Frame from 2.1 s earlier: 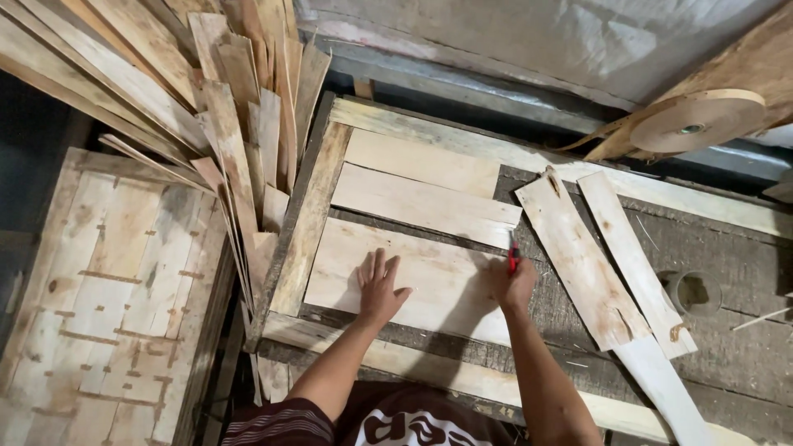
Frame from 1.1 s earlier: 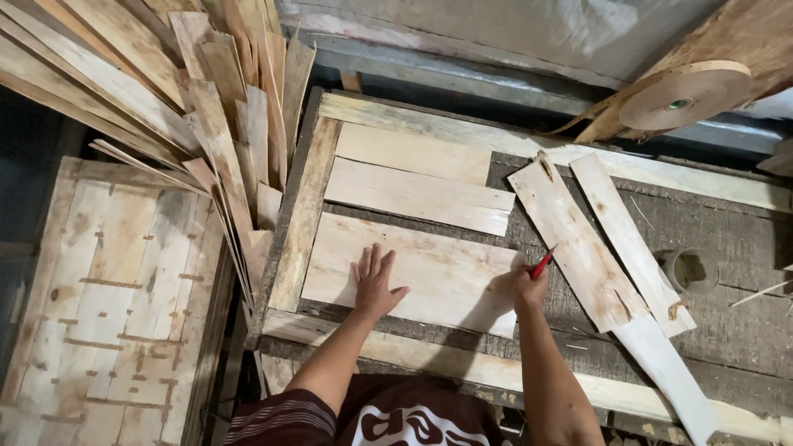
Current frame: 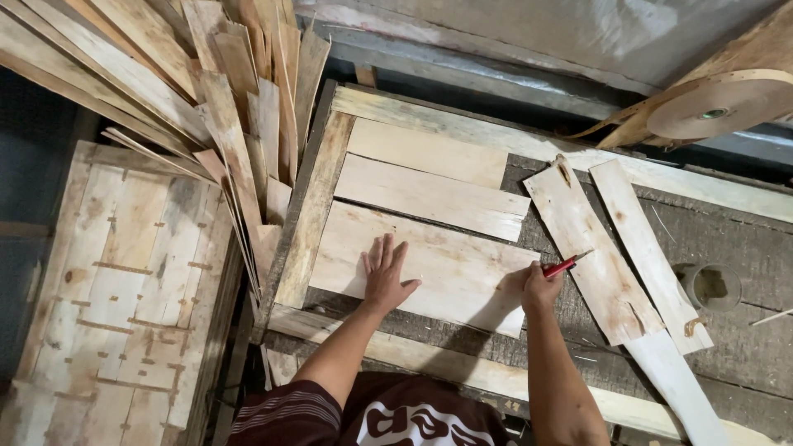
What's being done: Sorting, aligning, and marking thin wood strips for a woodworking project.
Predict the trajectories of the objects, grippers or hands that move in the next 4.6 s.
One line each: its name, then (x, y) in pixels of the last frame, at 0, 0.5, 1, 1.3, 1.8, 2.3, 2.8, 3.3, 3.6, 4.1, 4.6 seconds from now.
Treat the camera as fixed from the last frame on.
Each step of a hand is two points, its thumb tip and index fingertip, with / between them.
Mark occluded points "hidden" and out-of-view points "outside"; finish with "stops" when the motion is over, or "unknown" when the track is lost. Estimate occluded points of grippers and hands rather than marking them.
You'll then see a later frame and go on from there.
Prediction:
red utility knife: (561, 266) (561, 269) (562, 270) (560, 266) (560, 265) (560, 266) (549, 260) (546, 259) (546, 254) (532, 261) (504, 265)
wide pale wood veneer sheet: (424, 268) (422, 270) (423, 268) (423, 267) (422, 266) (423, 267) (421, 266) (420, 265) (421, 264) (417, 261) (414, 254)
right hand: (536, 263)/(538, 268) (535, 263)/(540, 271) (535, 264)/(539, 270) (534, 263)/(537, 269) (534, 262)/(535, 269) (534, 262)/(537, 266) (531, 265)/(539, 260) (530, 264)/(535, 263) (529, 266)/(535, 262) (523, 258)/(525, 264) (499, 268)/(507, 261)

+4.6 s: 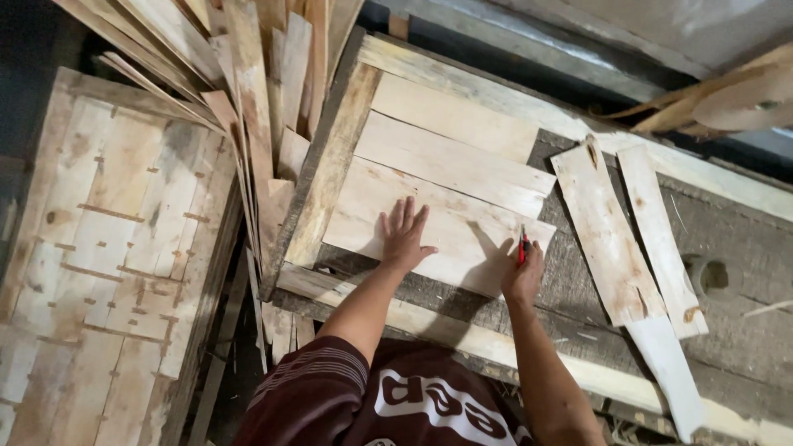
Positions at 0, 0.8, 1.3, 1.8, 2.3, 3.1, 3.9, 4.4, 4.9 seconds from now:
red utility knife: (523, 248) (506, 261) (535, 273) (613, 292) (652, 263) (646, 268) (617, 271) (630, 289) (526, 279)
narrow pale wood veneer strip: (660, 242) (660, 242) (660, 242) (660, 242) (660, 253) (644, 253) (522, 247) (512, 249) (489, 256)
left hand: (437, 252)/(425, 203) (428, 245)/(425, 204) (424, 241)/(422, 208) (520, 276)/(523, 247) (538, 281)/(544, 253) (554, 269)/(547, 247) (498, 242)/(497, 247) (479, 244)/(478, 247) (455, 249)/(456, 258)
right hand: (518, 250)/(527, 244) (509, 272)/(511, 258) (532, 286)/(532, 274) (608, 302)/(611, 298) (650, 277)/(660, 274) (634, 283)/(655, 267) (608, 279)/(609, 276) (616, 290)/(616, 297) (525, 297)/(542, 266)

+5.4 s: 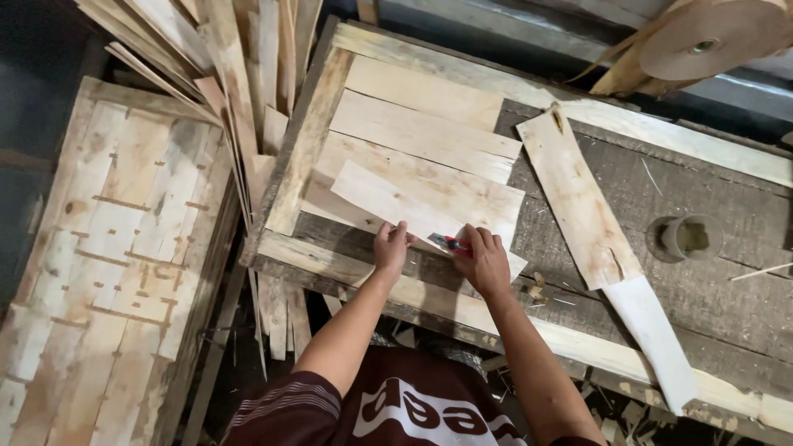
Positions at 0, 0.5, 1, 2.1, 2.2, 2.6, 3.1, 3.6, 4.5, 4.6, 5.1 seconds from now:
red utility knife: (454, 244) (427, 252) (418, 260) (423, 252) (427, 255) (448, 250) (414, 260) (425, 265) stops
narrow pale wood veneer strip: (425, 223) (402, 238) (392, 257) (398, 249) (401, 251) (404, 208) (386, 205) (393, 259) (394, 254) stops
left hand: (403, 221)/(405, 232) (375, 244)/(366, 228) (380, 258)/(369, 229) (392, 264)/(387, 225) (395, 257)/(390, 232) (391, 222)/(388, 221) (398, 236)/(398, 245) (382, 251)/(378, 227) (380, 262)/(372, 231) stops
right hand: (457, 261)/(468, 225) (431, 271)/(437, 238) (420, 280)/(427, 245) (430, 279)/(436, 241) (436, 278)/(440, 239) (447, 256)/(464, 226) (415, 266)/(433, 230) (429, 283)/(436, 245) (435, 286)/(436, 247) stops

